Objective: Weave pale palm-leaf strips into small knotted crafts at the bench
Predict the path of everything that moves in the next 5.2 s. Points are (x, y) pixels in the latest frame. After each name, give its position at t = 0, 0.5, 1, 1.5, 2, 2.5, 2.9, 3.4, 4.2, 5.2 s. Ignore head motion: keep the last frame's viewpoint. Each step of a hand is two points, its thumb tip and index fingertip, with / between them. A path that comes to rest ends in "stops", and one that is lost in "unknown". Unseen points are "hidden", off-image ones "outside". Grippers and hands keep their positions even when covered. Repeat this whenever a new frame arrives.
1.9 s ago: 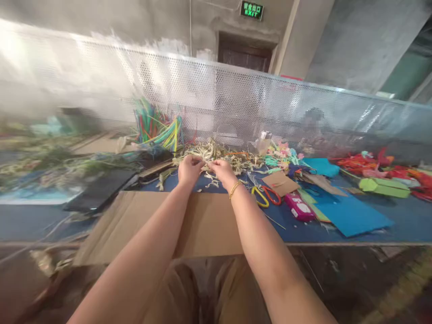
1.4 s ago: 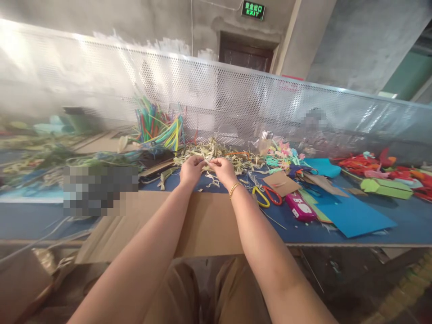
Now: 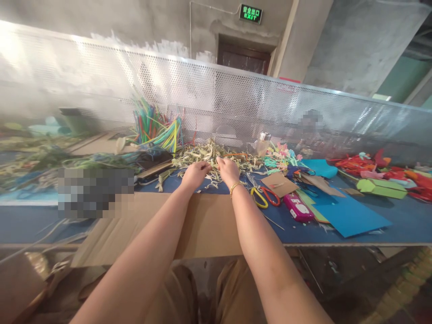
left hand: (211, 168)/(210, 173) (209, 165)/(206, 171) (213, 165)/(210, 172) (217, 167)/(212, 173) (217, 167)/(214, 173) (219, 170)/(215, 173) (213, 168)/(210, 172) (210, 172)/(207, 173) (206, 162)/(201, 159) (208, 161)/(206, 161)
right hand: (218, 158)/(218, 170) (209, 161)/(209, 162) (209, 160)/(214, 165) (212, 158)/(219, 164) (217, 156)/(223, 164) (221, 153)/(227, 164) (226, 150)/(227, 153) (215, 159)/(205, 151) (210, 161)/(209, 162) (211, 162)/(210, 163)

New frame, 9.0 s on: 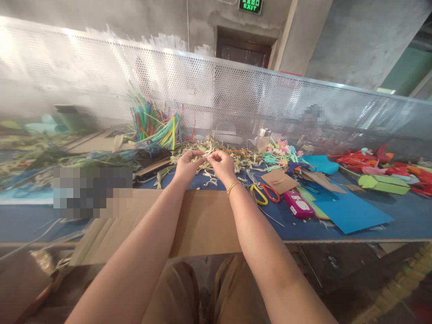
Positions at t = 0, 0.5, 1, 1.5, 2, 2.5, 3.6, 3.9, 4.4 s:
left hand: (207, 159)/(203, 155) (211, 159)/(209, 155) (208, 157)/(206, 152) (204, 155)/(201, 152) (202, 155)/(199, 153) (204, 158)/(202, 155) (209, 159)/(208, 156) (215, 165)/(212, 157) (211, 162)/(209, 157)

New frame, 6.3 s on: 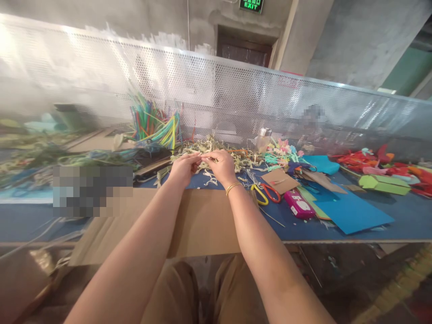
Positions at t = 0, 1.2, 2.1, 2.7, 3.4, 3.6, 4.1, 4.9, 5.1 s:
pale knotted palm-leaf strip: (203, 158) (203, 158) (204, 157) (207, 160) (209, 160) (209, 159) (210, 160) stops
left hand: (202, 159)/(200, 155) (205, 158)/(201, 156) (208, 159)/(201, 157) (211, 163)/(205, 159) (211, 165)/(205, 162) (211, 164)/(205, 162) (211, 163)/(205, 161) (215, 173)/(209, 169) (214, 172)/(210, 169)
right hand: (203, 159)/(201, 157) (203, 155)/(208, 160) (206, 157)/(207, 155) (209, 161)/(208, 162) (209, 161)/(213, 159) (209, 160)/(212, 160) (211, 160)/(215, 155) (211, 162)/(212, 164) (212, 160)/(213, 163)

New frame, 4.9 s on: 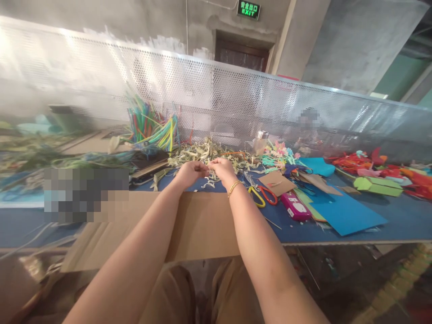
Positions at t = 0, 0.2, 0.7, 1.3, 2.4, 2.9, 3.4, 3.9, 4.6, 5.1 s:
pale knotted palm-leaf strip: (207, 167) (208, 166) (209, 165) (208, 166) (202, 162) (200, 163) (199, 162) (205, 159) (204, 162) (205, 164)
left hand: (212, 175)/(207, 171) (212, 174)/(208, 171) (211, 166)/(211, 167) (212, 169)/(208, 169) (202, 158)/(198, 156) (202, 160)/(199, 159) (202, 159)/(200, 159) (207, 161)/(202, 159) stops
right hand: (209, 165)/(209, 167) (209, 162)/(210, 165) (208, 158)/(209, 160) (210, 155)/(210, 159) (203, 162)/(204, 165) (196, 168)/(198, 170) (197, 167)/(200, 170) (205, 160)/(207, 162) (203, 164)/(205, 167) (205, 165)/(207, 169)

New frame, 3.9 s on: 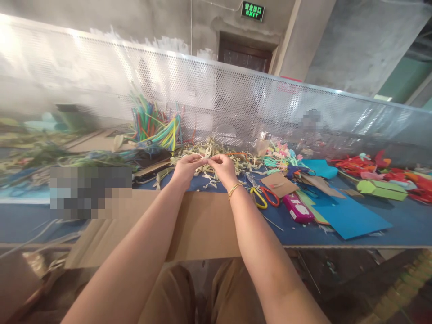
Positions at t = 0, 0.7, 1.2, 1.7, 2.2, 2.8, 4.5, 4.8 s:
left hand: (210, 161)/(205, 160) (209, 162)/(205, 161) (208, 164)/(204, 162) (208, 164)/(204, 163) (205, 163)/(202, 161) (213, 168)/(210, 168) (212, 168)/(207, 170) (210, 163)/(207, 165)
right hand: (207, 160)/(209, 162) (206, 164)/(207, 167) (208, 166)/(209, 169) (207, 163)/(208, 165) (208, 165)/(208, 167) (208, 162)/(207, 163) (211, 159)/(212, 165) (217, 153)/(216, 161)

